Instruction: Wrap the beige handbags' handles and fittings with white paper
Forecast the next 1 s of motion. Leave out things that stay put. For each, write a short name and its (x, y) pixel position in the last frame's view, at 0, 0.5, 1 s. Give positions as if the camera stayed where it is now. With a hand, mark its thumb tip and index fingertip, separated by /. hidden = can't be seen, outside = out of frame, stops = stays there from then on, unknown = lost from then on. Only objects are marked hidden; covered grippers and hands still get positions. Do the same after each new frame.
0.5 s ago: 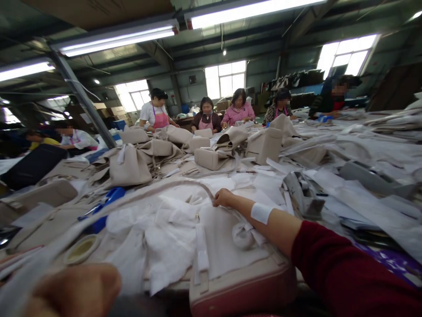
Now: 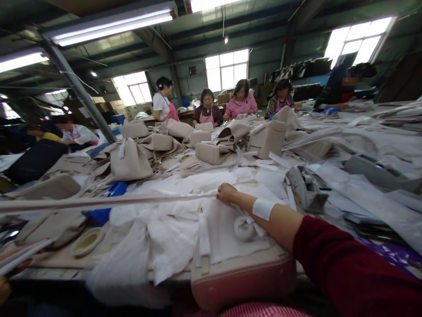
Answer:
paper-wrapped beige strap: (112, 202) (156, 155) (196, 197)
right hand: (217, 198)/(219, 195) (219, 184)/(218, 184) (209, 206)/(216, 213)

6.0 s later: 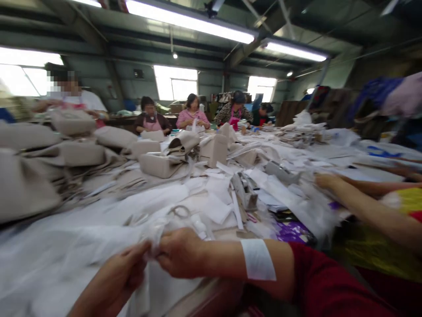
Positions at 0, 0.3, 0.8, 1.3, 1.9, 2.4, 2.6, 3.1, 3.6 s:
beige handbag: (201, 289) (201, 289) (201, 289) (201, 289) (201, 289) (201, 289) (201, 289) (206, 294) (204, 306)
paper-wrapped beige strap: (155, 236) (153, 245) (161, 243) (158, 238) (161, 252) (167, 250) (171, 249) (161, 257) (159, 262)
folded white paper strip: hidden (131, 312) (131, 312) (131, 312) (135, 294) (149, 276) (151, 272) (171, 276) (167, 276)
right hand: (157, 265)/(159, 263) (160, 245)/(166, 256) (160, 241)/(170, 243) (162, 244)/(167, 249) (161, 242)/(171, 242) (165, 243)/(175, 243) (166, 244)/(176, 243) (167, 277)/(173, 281) (172, 288)/(172, 293)

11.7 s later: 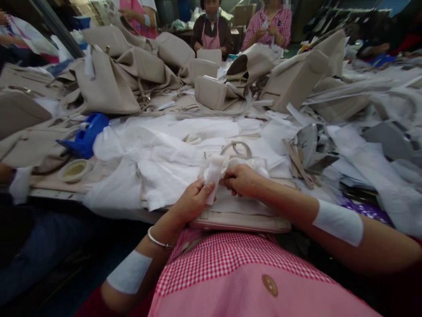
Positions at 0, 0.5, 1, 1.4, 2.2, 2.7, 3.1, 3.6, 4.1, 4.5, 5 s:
beige handbag: (239, 204) (231, 209) (233, 204) (233, 203) (226, 209) stops
paper-wrapped beige strap: (211, 172) (208, 171) (211, 175) (213, 175) (205, 170) (203, 179) (201, 179) (200, 175) (205, 175) (197, 177) (198, 178)
folded white paper strip: (214, 179) (214, 174) (216, 175) (218, 177) (213, 178) (208, 192) (211, 190) (215, 187) (220, 184) hidden hidden
left hand: (214, 183)/(213, 192) (212, 185)/(209, 194) (213, 186)/(210, 193) (216, 188)/(211, 195) (211, 185)/(213, 195) (213, 188)/(210, 198) (214, 191)/(212, 191) (212, 191)/(214, 198) (214, 187)/(210, 199) stops
right hand: (224, 183)/(223, 187) (224, 189)/(218, 190) (208, 187)/(211, 183) (211, 183)/(212, 181) (248, 221)/(215, 191) (208, 183)/(209, 187) (205, 181)/(208, 188) (209, 189)/(210, 192) (250, 148)/(249, 143) (202, 185)/(205, 189) (207, 193)/(211, 190)

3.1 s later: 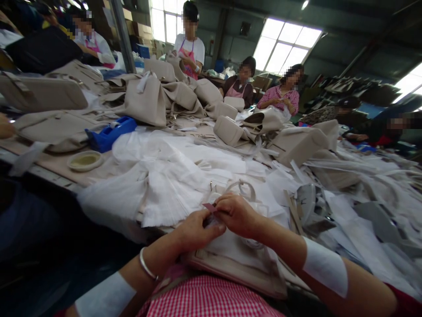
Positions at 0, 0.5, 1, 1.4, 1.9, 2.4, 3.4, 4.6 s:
folded white paper strip: (219, 223) (223, 222) (228, 220) hidden hidden hidden hidden (212, 225)
left hand: (223, 226)/(219, 226) (219, 225)/(219, 234) (223, 222)/(215, 234) (222, 227)/(218, 236) (223, 225)/(215, 236) (223, 227)/(218, 235) (224, 229)/(216, 234) (221, 228)/(218, 230)
right hand: (217, 214)/(218, 221) (221, 223)/(221, 227) (264, 193)/(263, 189) (214, 217)/(216, 222) (216, 226)/(219, 224) (214, 218)/(219, 221) (219, 221)/(220, 222) (222, 232)/(215, 224)

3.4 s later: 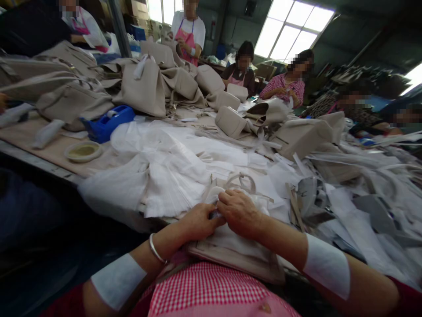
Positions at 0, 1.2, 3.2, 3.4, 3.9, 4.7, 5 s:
paper-wrapped beige strap: (214, 196) (218, 196) (222, 191) (222, 193) (220, 192) (221, 191) (224, 195)
folded white paper strip: hidden (214, 216) (228, 204) (227, 204) stops
left hand: (226, 219)/(218, 224) (223, 218)/(220, 220) (227, 206)/(224, 208) (226, 208)/(224, 210) (220, 207)/(220, 210) (220, 207)/(220, 210) (226, 205)/(225, 210)
right hand: (221, 212)/(222, 213) (224, 222)/(217, 215) (318, 215)/(314, 219) (262, 215)/(255, 218) (224, 207)/(225, 217) (221, 208)/(225, 216) (226, 205)/(228, 214)

